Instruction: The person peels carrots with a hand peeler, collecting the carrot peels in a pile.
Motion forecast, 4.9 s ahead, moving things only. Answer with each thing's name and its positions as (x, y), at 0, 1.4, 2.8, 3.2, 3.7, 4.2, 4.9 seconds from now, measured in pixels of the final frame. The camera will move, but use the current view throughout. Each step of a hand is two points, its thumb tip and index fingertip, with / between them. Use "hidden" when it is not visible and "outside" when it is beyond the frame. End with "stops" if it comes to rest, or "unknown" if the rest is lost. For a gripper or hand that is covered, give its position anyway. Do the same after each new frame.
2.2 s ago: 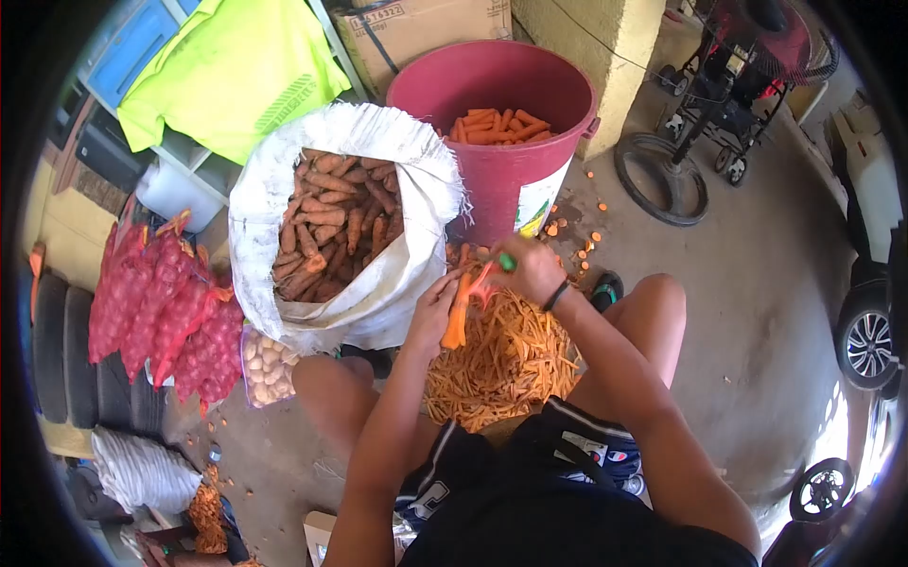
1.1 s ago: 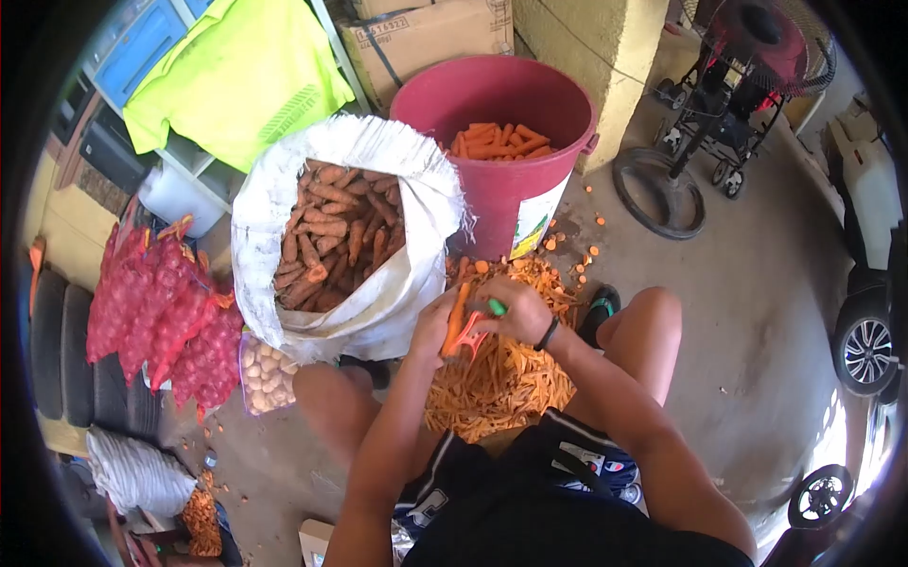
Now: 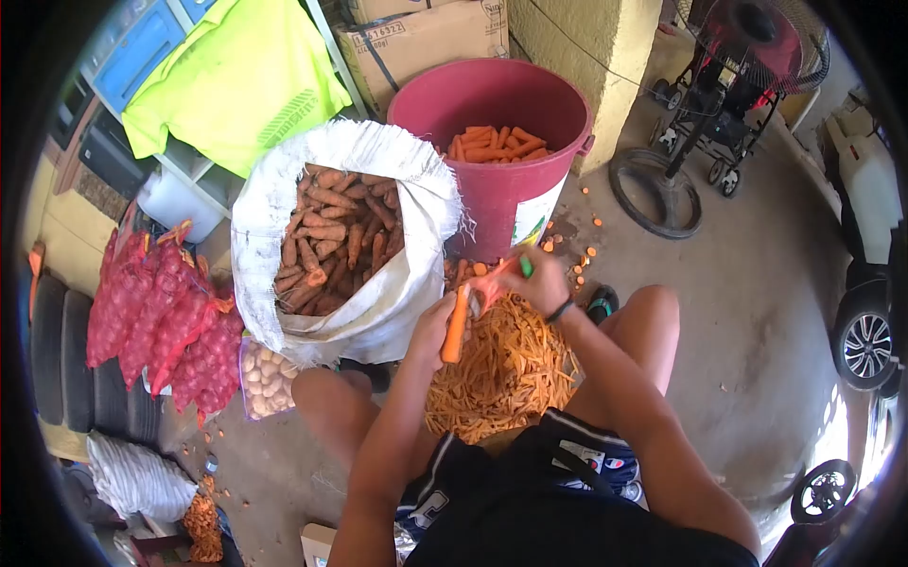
orange-red hand peeler: (491, 282) (482, 304) (485, 336) (515, 372) (516, 366) (534, 343) (495, 321)
small green-handled knife: (525, 264) (510, 283) (490, 307) (503, 346) (509, 336) (526, 310) (504, 290)
slender carrot: (455, 325) (460, 326) (468, 308) (457, 348) (551, 118) (503, 120) (503, 120)
medium carrot: (304, 289) (304, 289) (304, 289) (304, 289) (307, 285) (310, 281) (418, 289)
left hand: (454, 295)/(468, 298) (457, 303)/(467, 301) (478, 311)/(474, 309) (466, 353)/(451, 357) (337, 257)/(327, 246) (311, 293)/(298, 281) (433, 294)/(427, 284)
right hand: (496, 284)/(509, 259) (487, 301)/(496, 273) (486, 312)/(487, 301) (509, 360)/(526, 356) (510, 351)/(513, 338) (525, 323)/(527, 309) (500, 299)/(505, 287)

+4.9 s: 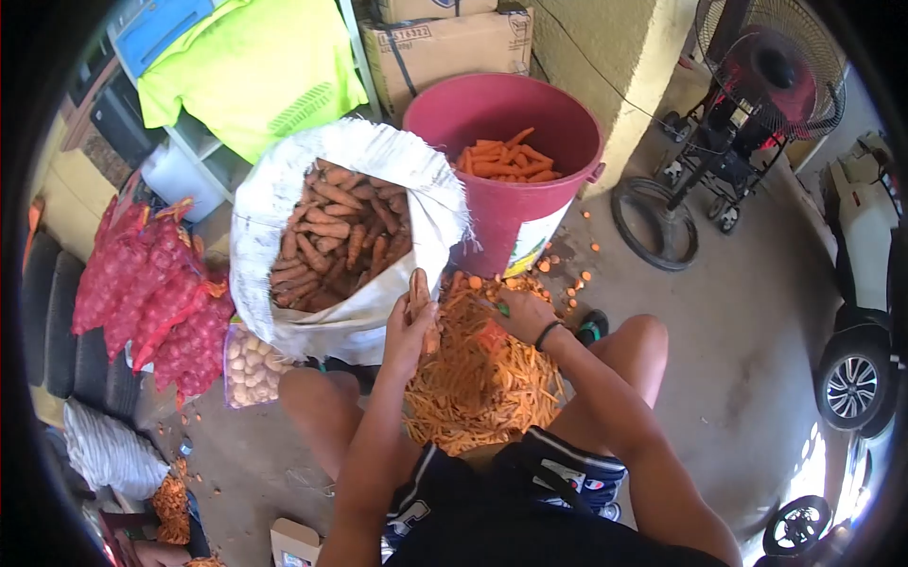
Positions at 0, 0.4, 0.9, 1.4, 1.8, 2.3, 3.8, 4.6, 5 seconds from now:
orange-red hand peeler: (490, 337) (477, 339) (486, 349) (480, 315) (469, 348) (467, 341) (496, 291) stops
small green-handled knife: (501, 308) (494, 313) (500, 318) (512, 295) (496, 319) (497, 314) (537, 273) stops
medium carrot: (418, 299) (449, 309) (448, 327) (456, 339) (451, 334) (446, 336) (449, 342) stops
left hand: (433, 305)/(427, 294) (459, 319)/(455, 303) (443, 309)/(446, 293) (453, 317)/(465, 307) (449, 307)/(464, 301) (448, 306)/(463, 299) (445, 311)/(463, 304) stops
right hand: (496, 316)/(502, 304) (484, 317)/(487, 310) (489, 338)/(495, 315) (490, 312)/(499, 284) (474, 343)/(479, 311) (472, 333)/(481, 303) (504, 292)/(519, 266) stops

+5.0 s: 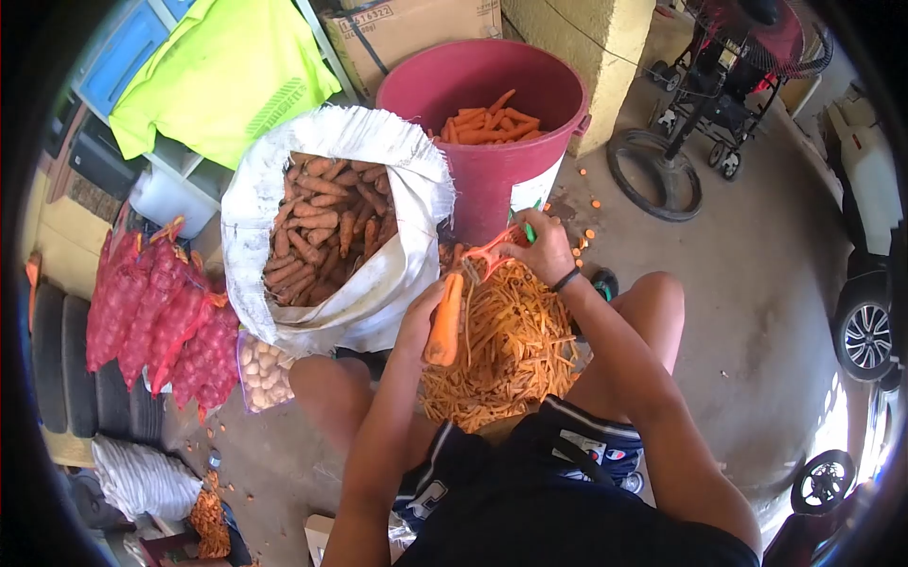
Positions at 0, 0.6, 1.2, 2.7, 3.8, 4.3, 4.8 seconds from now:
orange-red hand peeler: (488, 254) (458, 335) (491, 259) (496, 327) (488, 322) (490, 322) (511, 315)
small green-handled knife: (529, 231) (488, 302) (526, 236) (496, 295) (482, 299) (484, 295) hidden
medium carrot: (445, 320) (441, 315) (448, 326) (462, 310) (461, 304) (456, 309) (461, 315)
left hand: (438, 283)/(457, 279) (435, 279)/(451, 274) (446, 289)/(464, 292) (473, 308)/(465, 303) (478, 308)/(473, 296) (472, 312)/(465, 302) (478, 322)/(472, 318)
right hand: (499, 254)/(512, 226) (468, 325)/(469, 292) (499, 259)/(514, 233) (498, 311)/(501, 298) (491, 305)/(488, 284) (490, 299)/(494, 288) (508, 289)/(516, 286)

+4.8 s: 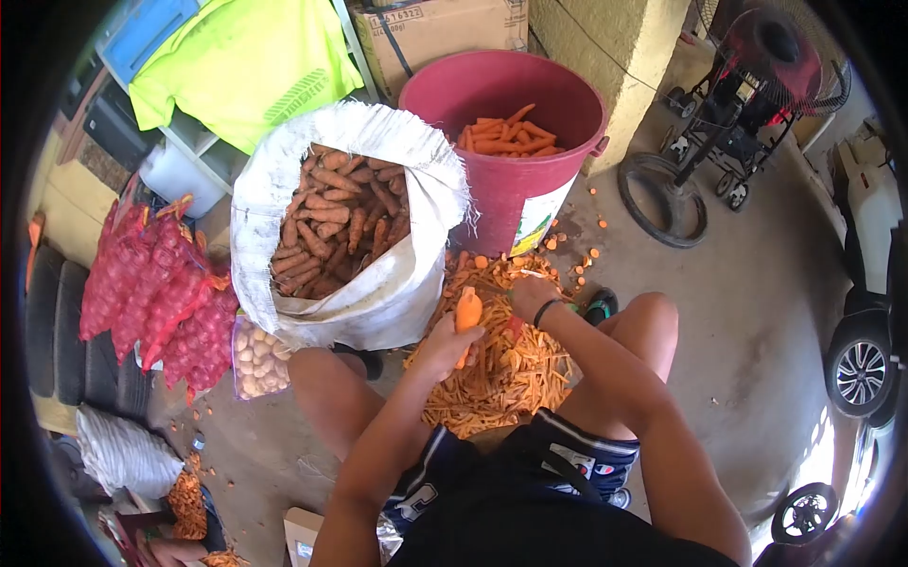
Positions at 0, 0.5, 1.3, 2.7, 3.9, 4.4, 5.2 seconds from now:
orange-red hand peeler: (514, 326) (509, 330) (483, 331) (466, 329) (464, 343) (472, 314) (484, 271)
small green-handled knife: hidden hidden (490, 304) (465, 305) (487, 334) (564, 281) (532, 242)
medium carrot: (465, 322) (470, 323) (465, 302) (435, 292) (440, 293) (484, 318) hidden
left hand: (482, 331)/(476, 326) (480, 320)/(478, 309) (477, 306)/(469, 293) (413, 260)/(441, 259) (422, 263)/(447, 261) (490, 293)/(500, 300) (343, 258)/(337, 242)
right hand: (513, 301)/(521, 299) (518, 303)/(526, 297) (487, 310)/(490, 297) (445, 350)/(457, 288) (468, 344)/(480, 341) (558, 293)/(564, 266) (516, 262)/(513, 250)

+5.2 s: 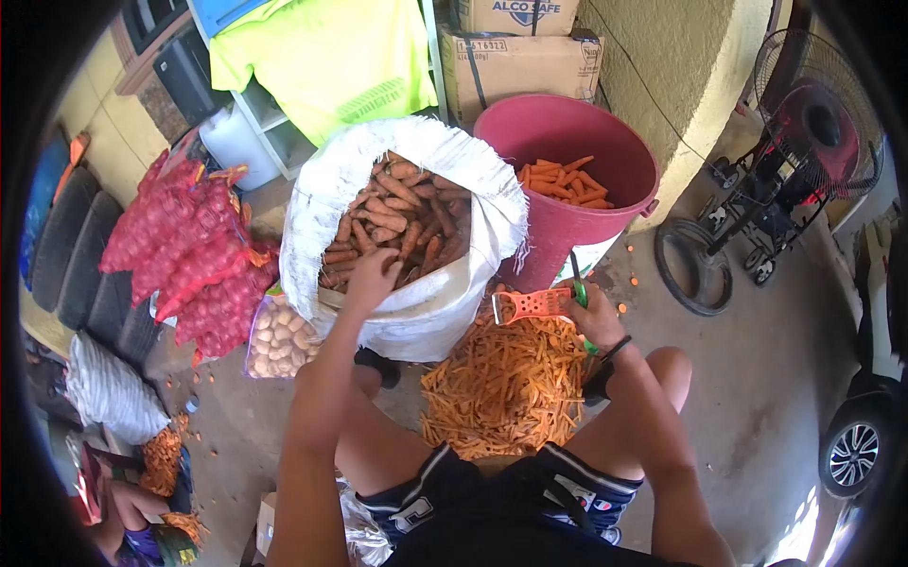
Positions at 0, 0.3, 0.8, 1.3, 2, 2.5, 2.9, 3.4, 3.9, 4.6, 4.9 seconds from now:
orange-red hand peeler: (531, 305) (520, 329) (524, 344) (516, 342) (531, 346) (525, 352) (523, 326) (506, 352) (504, 361) (500, 363) (555, 290)
small green-handled knife: (579, 286) (550, 300) (545, 322) (531, 311) (548, 318) (551, 326) (557, 306) (539, 330) (537, 339) (536, 335) (590, 278)
large thick carrot: hidden hidden hidden (425, 296) (514, 325) (482, 327) (498, 342) (487, 339) (483, 336) (483, 341) (493, 362)
left hand: (399, 265)/(396, 248) (387, 284)/(373, 281) (382, 298)/(370, 287) (424, 289)/(436, 278) (521, 335)/(509, 314) (481, 311)/(488, 302) (502, 325)/(507, 309) (491, 319)/(497, 302) (487, 315)/(495, 302) (488, 320)/(497, 306) (499, 344)/(511, 326)
right hand: (562, 301)/(560, 290) (539, 311)/(535, 297) (539, 331)/(535, 318) (521, 318)/(525, 308) (541, 323)/(545, 315) (525, 351)/(536, 316) (532, 323)/(543, 293) (515, 347)/(524, 319) (509, 359)/(520, 327) (510, 353)/(522, 322) (564, 288)/(581, 269)

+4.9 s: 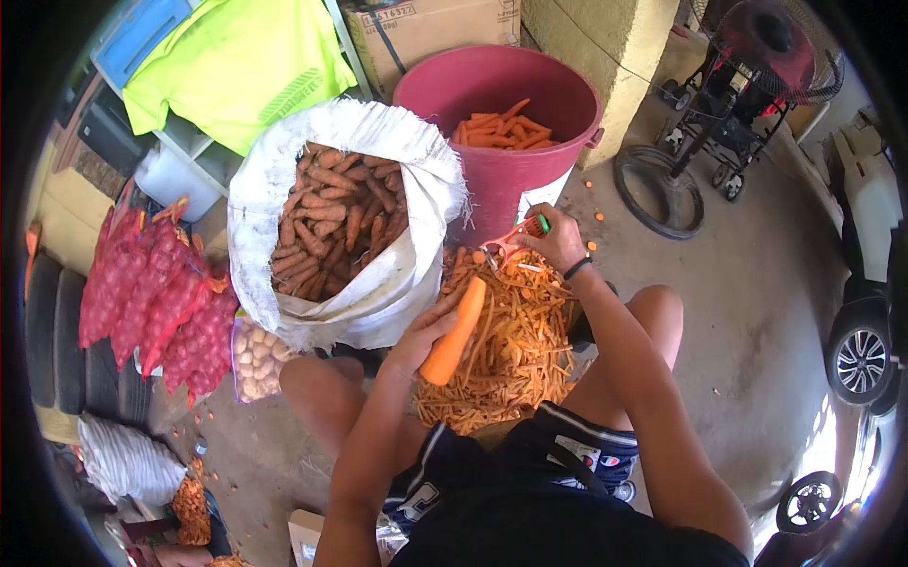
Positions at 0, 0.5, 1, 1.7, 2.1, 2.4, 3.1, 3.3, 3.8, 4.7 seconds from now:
orange-red hand peeler: (506, 242) (473, 299) (461, 327) (467, 302) (452, 335) (473, 279) (498, 248) (455, 335) (461, 332) (511, 274)
small green-handled knife: (542, 223) (501, 271) (494, 294) (496, 273) (484, 301) (505, 254) (539, 230) (487, 303) (487, 303) (522, 259)
large thick carrot: (454, 333) (447, 320) (442, 315) (443, 320) (435, 313) (440, 320) (446, 317) (441, 312) (442, 313) (453, 316)
left hand: (455, 314)/(467, 291) (444, 295)/(457, 279) (436, 289)/(453, 275) (437, 292)/(458, 287) (430, 288)/(450, 280) (437, 290)/(455, 287) (438, 294)/(458, 292) (436, 288)/(457, 283) (440, 286)/(460, 278) (444, 287)/(457, 282)
right hand: (515, 239)/(530, 215) (479, 295)/(486, 262) (471, 319)/(474, 284) (476, 296)/(481, 259) (461, 328)/(464, 293) (482, 271)/(493, 243) (507, 247)/(523, 223) (466, 327)/(469, 292) (464, 329)/(468, 294) (511, 273)/(521, 253)

